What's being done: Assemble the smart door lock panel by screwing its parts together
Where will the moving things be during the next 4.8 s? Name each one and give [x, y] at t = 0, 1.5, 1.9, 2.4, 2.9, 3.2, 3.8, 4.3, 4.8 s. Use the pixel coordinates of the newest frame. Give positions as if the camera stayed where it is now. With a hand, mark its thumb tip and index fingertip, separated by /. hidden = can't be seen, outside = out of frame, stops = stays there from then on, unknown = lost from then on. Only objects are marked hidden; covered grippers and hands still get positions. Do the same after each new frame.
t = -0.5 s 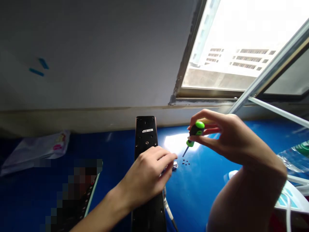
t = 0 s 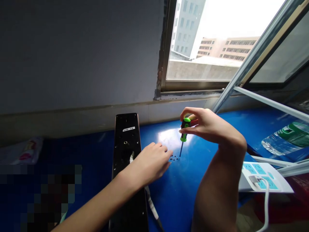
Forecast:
green and black screwdriver: [184, 133] [149, 123] [137, 125] [130, 127] [125, 125] [130, 120] [126, 122] [119, 122] [127, 121]
small black screw: hidden [122, 166] [116, 168] [111, 167] [91, 174] hidden hidden hidden hidden
left hand: [169, 162]/[169, 160] [132, 170]/[132, 162] [129, 166]/[129, 164] [127, 163]/[128, 164] [129, 164]/[127, 156] [129, 163]/[129, 153] [129, 163]/[134, 156] [128, 159]/[119, 141] [129, 160]/[123, 142]
right hand: [180, 132]/[183, 125] [145, 109]/[158, 92] [130, 116]/[143, 97] [128, 120]/[135, 96] [130, 130]/[121, 85] [136, 123]/[120, 81] [127, 125]/[114, 102] [130, 115]/[108, 88] [135, 113]/[122, 94]

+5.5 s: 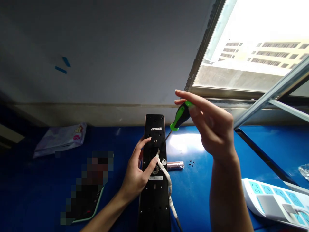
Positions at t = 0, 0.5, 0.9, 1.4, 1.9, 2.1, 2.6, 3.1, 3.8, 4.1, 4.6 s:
green and black screwdriver: [178, 121] [178, 122] [178, 120] [178, 120] [184, 121] [181, 118] [178, 120] [176, 125] [174, 127] [179, 124] [212, 143]
left hand: [156, 156]/[150, 139] [155, 156]/[150, 139] [155, 156]/[150, 139] [155, 156]/[148, 139] [155, 156]/[148, 140] [155, 156]/[149, 140] [156, 156]/[149, 139] [155, 156]/[149, 140] [156, 156]/[150, 138] [155, 153]/[150, 136] [185, 161]/[194, 158]
right hand: [189, 111]/[176, 94] [184, 117]/[178, 99] [188, 113]/[182, 94] [181, 119]/[181, 100] [182, 116]/[185, 102] [192, 109]/[183, 92] [181, 119]/[178, 100] [176, 130]/[171, 109] [170, 129]/[167, 115] [177, 128]/[176, 110] [204, 142]/[207, 134]

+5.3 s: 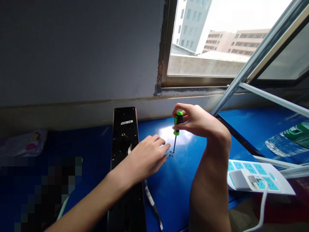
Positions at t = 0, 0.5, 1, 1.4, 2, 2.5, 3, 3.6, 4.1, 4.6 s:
green and black screwdriver: [177, 128] [167, 120] [100, 127] [89, 132] [83, 144] [120, 131] [118, 137] [108, 138] [128, 129] [124, 125]
small black screw: [174, 153] [146, 161] [66, 179] [90, 175] [96, 177] [92, 167] [98, 167] hidden hidden hidden
left hand: [167, 154]/[169, 150] [106, 158]/[113, 154] [110, 171]/[111, 164] [109, 170]/[110, 169] [116, 172]/[117, 176] [126, 173]/[127, 156] [127, 170]/[128, 154] [128, 165]/[128, 151] [132, 154]/[133, 143] [131, 162]/[131, 143]
right hand: [174, 129]/[175, 120] [159, 118]/[164, 94] [88, 129]/[101, 97] [76, 134]/[88, 102] [91, 156]/[61, 114] [126, 141]/[105, 103] [121, 143]/[94, 119] [119, 138]/[89, 117] [125, 127]/[121, 113] [127, 120]/[115, 102]

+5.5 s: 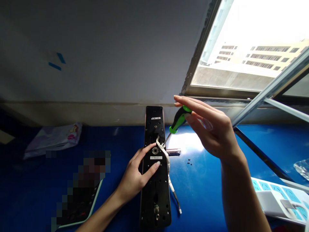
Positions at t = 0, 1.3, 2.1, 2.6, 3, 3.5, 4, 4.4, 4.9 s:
green and black screwdriver: [176, 124] [204, 141] [206, 142] [195, 135] [176, 131] [172, 131] [169, 134] [168, 135] [164, 137]
small black screw: hidden hidden [207, 166] [177, 167] [152, 163] [148, 162] [147, 163] [146, 163] [145, 163]
left hand: [157, 162]/[156, 145] [183, 169]/[184, 162] [189, 170]/[189, 167] [152, 169]/[156, 159] [154, 168]/[155, 165] [153, 165]/[152, 163] [152, 164]/[153, 164] stops
right hand: [186, 118]/[175, 100] [196, 142]/[200, 137] [199, 140]/[202, 135] [191, 130]/[197, 111] [176, 125]/[181, 109] [173, 126]/[179, 107] [171, 131]/[176, 111] [169, 130]/[176, 111] [164, 136]/[168, 113]

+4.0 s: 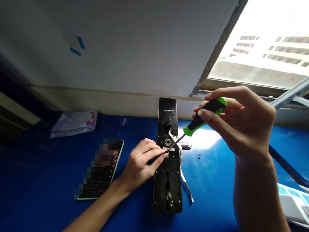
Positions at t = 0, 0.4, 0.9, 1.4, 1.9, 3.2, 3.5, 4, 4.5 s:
green and black screwdriver: [195, 124] [194, 125] [190, 127] [181, 121] [175, 123] [172, 124] [176, 125] [177, 126] [178, 128]
small black screw: [165, 152] [164, 152] [162, 152] [162, 142] [161, 137] hidden hidden hidden hidden
left hand: [165, 154]/[167, 155] [165, 154]/[166, 155] [164, 153]/[165, 155] [162, 148]/[164, 145] [163, 151]/[164, 139] [166, 157]/[151, 128] [168, 192]/[170, 142] [169, 186]/[169, 144] [169, 189]/[169, 145]
right hand: [196, 121]/[207, 100] [195, 121]/[207, 99] [188, 126]/[198, 101] [180, 129]/[187, 91] [174, 131]/[174, 100] [176, 129]/[171, 101] [174, 124]/[171, 106] [175, 130]/[166, 110] [169, 129]/[172, 112]

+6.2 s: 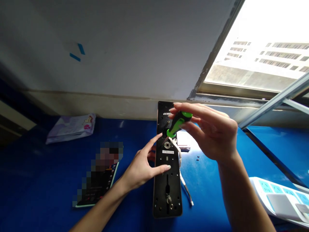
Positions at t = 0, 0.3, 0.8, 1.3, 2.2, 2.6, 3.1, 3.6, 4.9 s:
green and black screwdriver: [174, 128] [174, 126] [173, 128] [173, 129] [175, 130] [174, 128] [177, 128] [176, 130] [217, 139]
left hand: [170, 167]/[162, 135] [170, 167]/[162, 135] [170, 167]/[162, 134] [169, 168]/[162, 135] [170, 167]/[162, 135] [170, 167]/[162, 135] [170, 167]/[162, 135] [170, 167]/[162, 135] [200, 155]/[203, 151]
right hand: [179, 128]/[174, 106] [183, 122]/[170, 102] [181, 125]/[173, 105] [173, 130]/[170, 110] [173, 130]/[175, 111] [175, 125]/[176, 107] [174, 128]/[176, 111] [171, 133]/[173, 113] [210, 141]/[214, 132]

